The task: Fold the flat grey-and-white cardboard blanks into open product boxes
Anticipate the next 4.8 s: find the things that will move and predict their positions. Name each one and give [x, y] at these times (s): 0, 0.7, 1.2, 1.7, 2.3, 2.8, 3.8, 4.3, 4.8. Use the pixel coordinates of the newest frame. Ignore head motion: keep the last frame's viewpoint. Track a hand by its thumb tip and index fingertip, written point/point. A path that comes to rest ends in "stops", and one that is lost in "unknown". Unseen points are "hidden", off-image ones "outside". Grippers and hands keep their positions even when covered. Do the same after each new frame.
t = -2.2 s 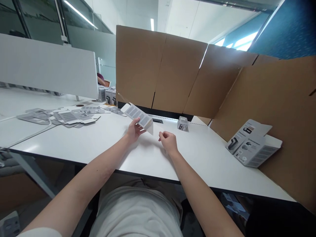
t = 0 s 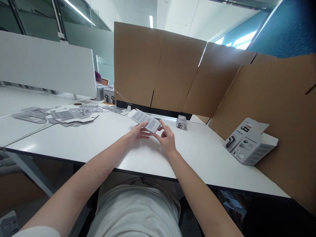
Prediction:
grey-and-white product box: [146, 121] [146, 121] [146, 122] [146, 123] [147, 127] [148, 125] [255, 155] [275, 167] [275, 167]
right hand: [152, 133]/[159, 119] [152, 133]/[160, 119] [151, 134]/[159, 120] [153, 132]/[154, 123] [152, 133]/[152, 131] [148, 137]/[152, 130] [240, 155]/[253, 154] unknown

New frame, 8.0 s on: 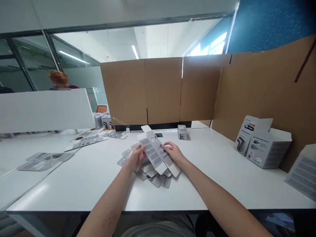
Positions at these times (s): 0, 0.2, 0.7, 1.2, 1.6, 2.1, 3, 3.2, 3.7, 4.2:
grey-and-white product box blank: [155, 151] [155, 151] [155, 157] [147, 154] [147, 154] [146, 153] [154, 158] [152, 157] [154, 160] [151, 161]
left hand: [147, 144]/[149, 142] [149, 148]/[153, 143] [152, 150]/[162, 150] [134, 138]/[152, 141] [135, 139]/[155, 143] [132, 139]/[152, 141] [279, 200]/[263, 168] [256, 189]/[241, 174] [146, 152]/[142, 149] [146, 152]/[140, 147]
right hand: [161, 145]/[164, 146] [160, 146]/[163, 147] [160, 150]/[164, 151] [158, 167]/[160, 155] [158, 167]/[161, 157] [158, 169]/[159, 157] [158, 158]/[161, 149] [159, 157]/[163, 148] [156, 167]/[157, 159] [159, 175]/[157, 161]

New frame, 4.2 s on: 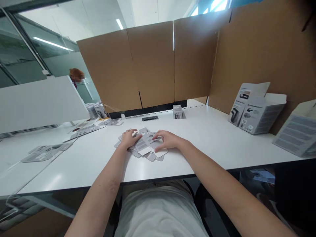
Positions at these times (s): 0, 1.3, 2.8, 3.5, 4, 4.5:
grey-and-white product box blank: [145, 141] [146, 133] [144, 130] [142, 125] [145, 129] [145, 130]
left hand: [142, 135]/[136, 131] [136, 132]/[138, 128] [125, 119]/[140, 123] [129, 120]/[139, 123] [133, 120]/[145, 125] [134, 119]/[143, 125]
right hand: [154, 153]/[152, 142] [155, 135]/[153, 138] [155, 132]/[151, 134] [156, 128]/[156, 124] [151, 140]/[149, 129] [152, 141]/[148, 128]

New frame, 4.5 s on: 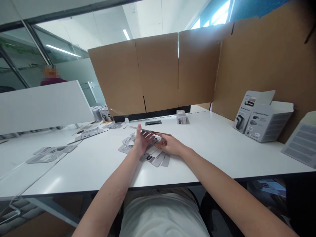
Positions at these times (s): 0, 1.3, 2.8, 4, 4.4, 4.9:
grey-and-white product box blank: [149, 134] [150, 136] [143, 129] [147, 131] [145, 130] [144, 128]
left hand: [139, 123]/[147, 129] [141, 123]/[146, 127] [145, 128]/[140, 129] [145, 125]/[144, 126] [141, 125]/[139, 126] [144, 126]/[140, 126]
right hand: [156, 146]/[153, 133] [157, 146]/[152, 133] [157, 144]/[157, 147] [158, 138]/[159, 136] [158, 139]/[159, 137] [158, 141]/[160, 136]

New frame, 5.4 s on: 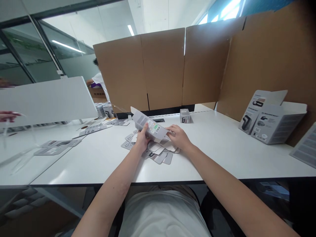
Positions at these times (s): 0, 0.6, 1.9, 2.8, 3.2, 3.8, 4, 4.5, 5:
grey-and-white product box blank: [150, 126] [146, 128] [155, 129] [154, 129] [155, 129] [154, 131] [156, 133] [156, 130] [155, 133]
left hand: [148, 122]/[146, 125] [141, 122]/[146, 124] [152, 126]/[156, 127] [151, 124]/[157, 127] [150, 123]/[156, 125] [147, 122]/[152, 125] [148, 122]/[155, 126] [149, 123]/[154, 126] [153, 124]/[153, 127]
right hand: [167, 133]/[162, 130] [161, 134]/[162, 134] [161, 140]/[168, 145] [161, 138]/[169, 144] [163, 136]/[168, 141] [165, 140]/[161, 132] [164, 140]/[166, 141] [165, 135]/[165, 137] [165, 136]/[166, 137]

